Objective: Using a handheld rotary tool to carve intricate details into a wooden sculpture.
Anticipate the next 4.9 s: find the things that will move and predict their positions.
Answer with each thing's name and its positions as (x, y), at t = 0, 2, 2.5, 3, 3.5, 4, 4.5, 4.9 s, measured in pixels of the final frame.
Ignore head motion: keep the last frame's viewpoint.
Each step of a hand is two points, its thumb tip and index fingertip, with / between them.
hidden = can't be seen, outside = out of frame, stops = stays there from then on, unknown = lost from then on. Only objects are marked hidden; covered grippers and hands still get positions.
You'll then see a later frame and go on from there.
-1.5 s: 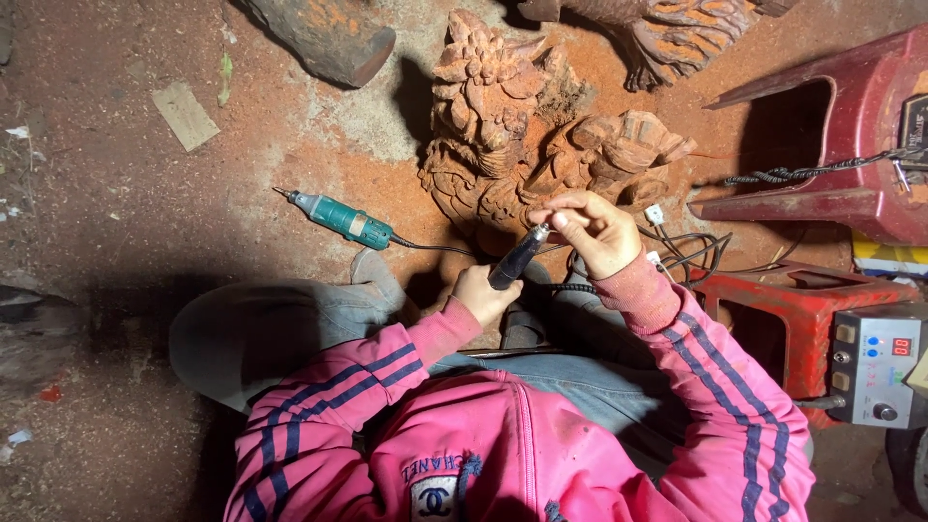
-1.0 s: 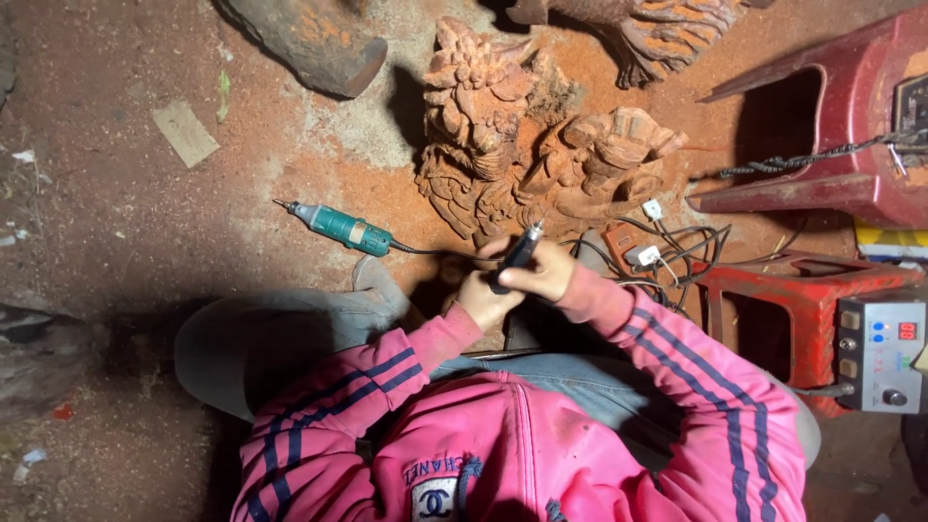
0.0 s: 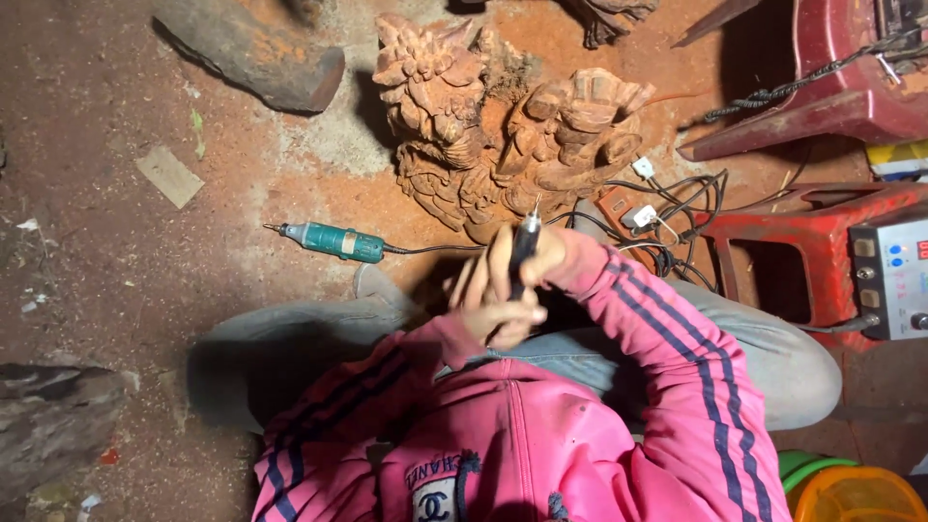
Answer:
black pen-style rotary carving tool: (522, 257) (399, 216) (396, 212) (407, 194) (400, 181) stops
left hand: (536, 308)/(507, 328) (424, 272)/(411, 299) (411, 258)/(397, 283) (397, 211)/(410, 217) (392, 204)/(393, 171) (395, 187)/(391, 164) stops

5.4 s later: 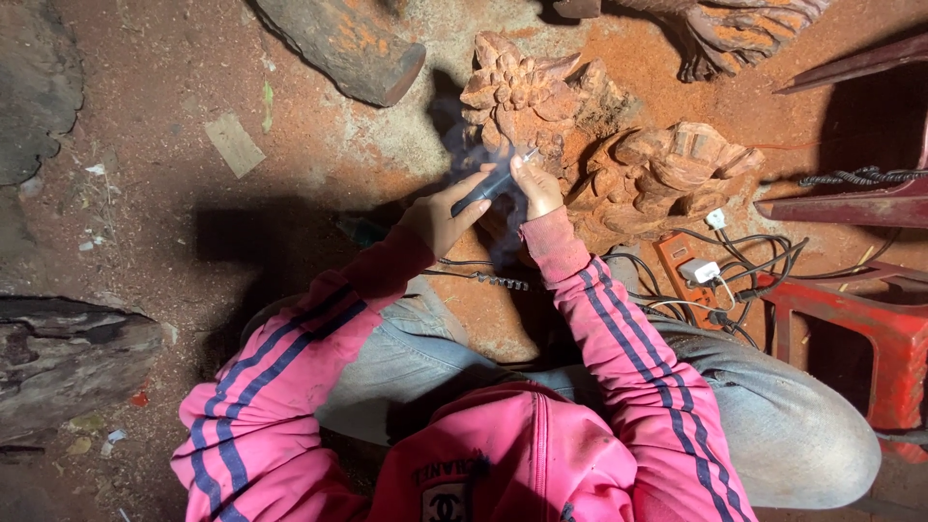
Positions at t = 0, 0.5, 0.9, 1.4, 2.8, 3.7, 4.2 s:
right hand: (513, 151)/(498, 165) (515, 153)/(501, 168) (516, 154)/(498, 168) (518, 151)/(500, 163) (520, 146)/(511, 159) stops

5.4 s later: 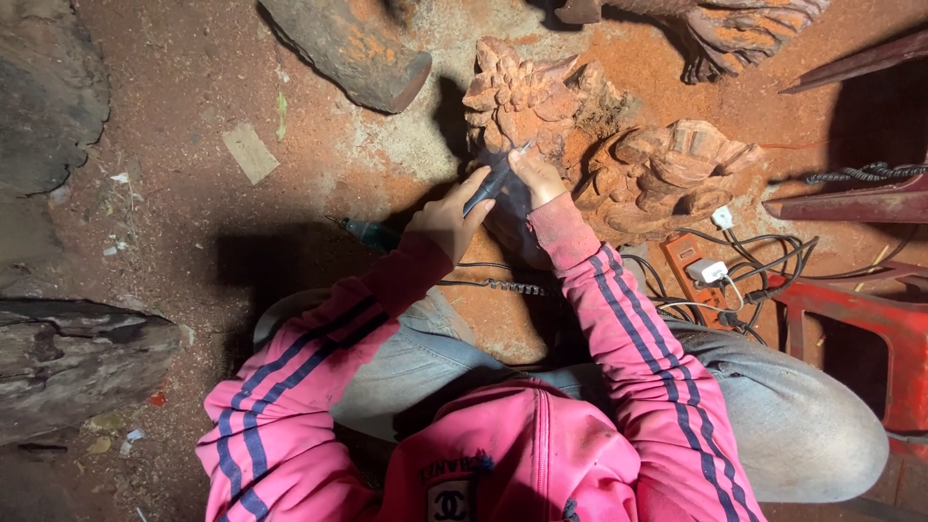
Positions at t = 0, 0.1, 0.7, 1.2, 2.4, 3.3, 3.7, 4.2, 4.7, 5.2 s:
black pen-style rotary carving tool: (492, 181) (492, 183) (498, 193) (499, 184) (500, 185) (509, 183) (506, 182) (511, 184) (516, 188) (523, 195)
left hand: (488, 199)/(486, 169) (490, 201)/(487, 171) (499, 212)/(497, 179) (498, 204)/(498, 172) (500, 204)/(498, 173) (506, 203)/(507, 170) (504, 203)/(504, 171) (509, 204)/(508, 172) (513, 212)/(511, 177) (522, 218)/(516, 185)
right hand: (513, 151)/(507, 161) (513, 147)/(510, 159) (521, 159)/(512, 169) (529, 152)/(523, 171) (528, 154)/(521, 171) (537, 151)/(527, 163) (532, 149)/(525, 166) (542, 151)/(533, 167) (542, 154)/(532, 168) (542, 156)/(523, 170)

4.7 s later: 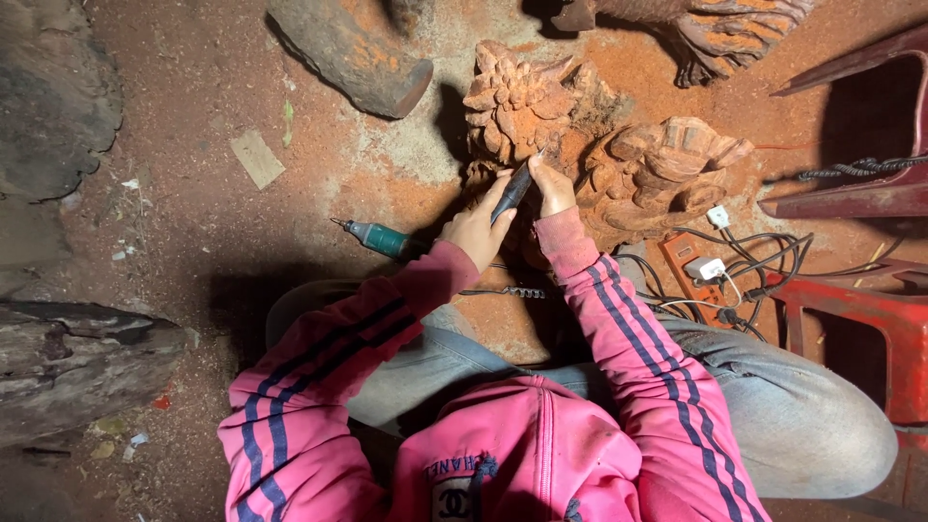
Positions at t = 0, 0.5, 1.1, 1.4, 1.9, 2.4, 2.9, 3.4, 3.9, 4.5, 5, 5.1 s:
black pen-style rotary carving tool: (515, 190) (521, 197) (522, 194) (524, 195) (529, 198) (536, 197) (544, 197) (511, 193) (504, 185) stops
left hand: (512, 213)/(509, 179) (521, 219)/(515, 187) (522, 219)/(517, 185) (525, 219)/(520, 185) (532, 222)/(523, 188) (541, 220)/(530, 187) (548, 225)/(534, 187) (521, 215)/(514, 181) (504, 207)/(504, 173) stops

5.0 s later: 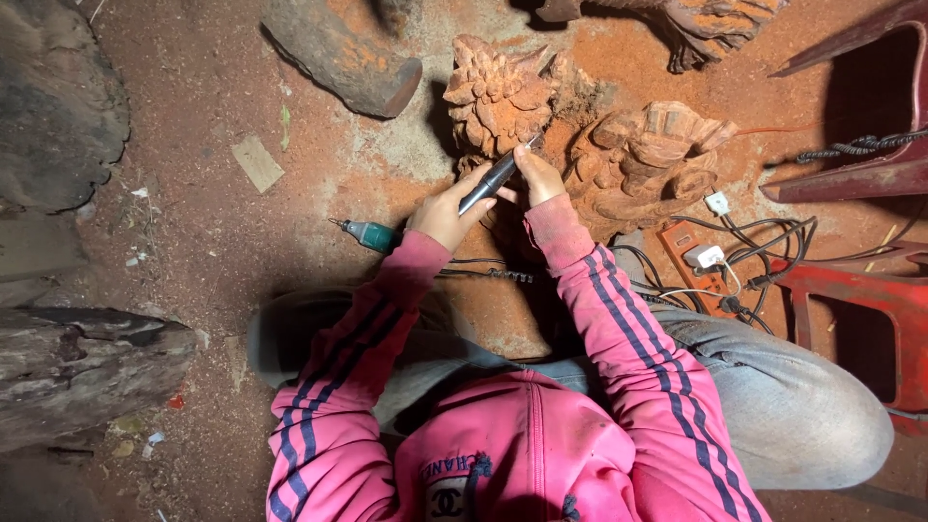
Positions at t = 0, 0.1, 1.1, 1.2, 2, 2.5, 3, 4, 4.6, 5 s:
black pen-style rotary carving tool: (492, 180) (492, 179) (553, 201) (553, 202) (562, 202) (563, 200) (560, 199) (553, 201) (537, 198) (562, 198)
left hand: (492, 204)/(491, 167) (494, 204)/(491, 168) (569, 222)/(564, 224) (573, 220)/(566, 222) (578, 212)/(575, 213) (582, 211)/(579, 213) (580, 208)/(579, 214) (571, 215)/(565, 214) (543, 219)/(544, 233) (578, 216)/(570, 212)
right hand: (522, 145)/(513, 157) (522, 146)/(513, 157) (533, 164)/(542, 184) (532, 165)/(542, 185) (531, 160)/(542, 177) (534, 157)/(541, 175) (525, 157)/(533, 175) (526, 161)/(536, 179) (535, 159)/(531, 170) (539, 161)/(550, 174)

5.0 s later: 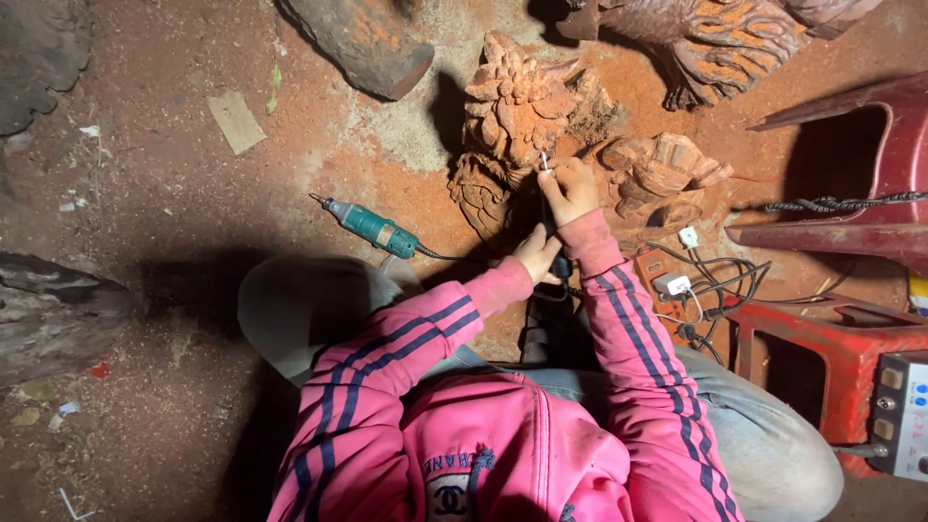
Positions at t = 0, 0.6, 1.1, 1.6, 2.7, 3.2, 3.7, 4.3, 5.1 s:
black pen-style rotary carving tool: (551, 215) (556, 218) (572, 218) (581, 214) (519, 209) (514, 211) (505, 210) stops
left hand: (562, 235)/(551, 229) (563, 232)/(564, 228) (581, 243)/(585, 244) (597, 231)/(603, 233) (517, 234)/(510, 244) (516, 232)/(510, 243) (506, 234)/(502, 243) (506, 231)/(499, 238) (506, 232)/(497, 235)
right hand: (539, 174)/(546, 189) (538, 175)/(549, 187) (544, 185)/(564, 195) (552, 182)/(574, 187) (535, 169)/(531, 173) (528, 171)/(523, 175) (520, 170)/(523, 170) (526, 169)/(524, 172) (524, 168)/(520, 177)

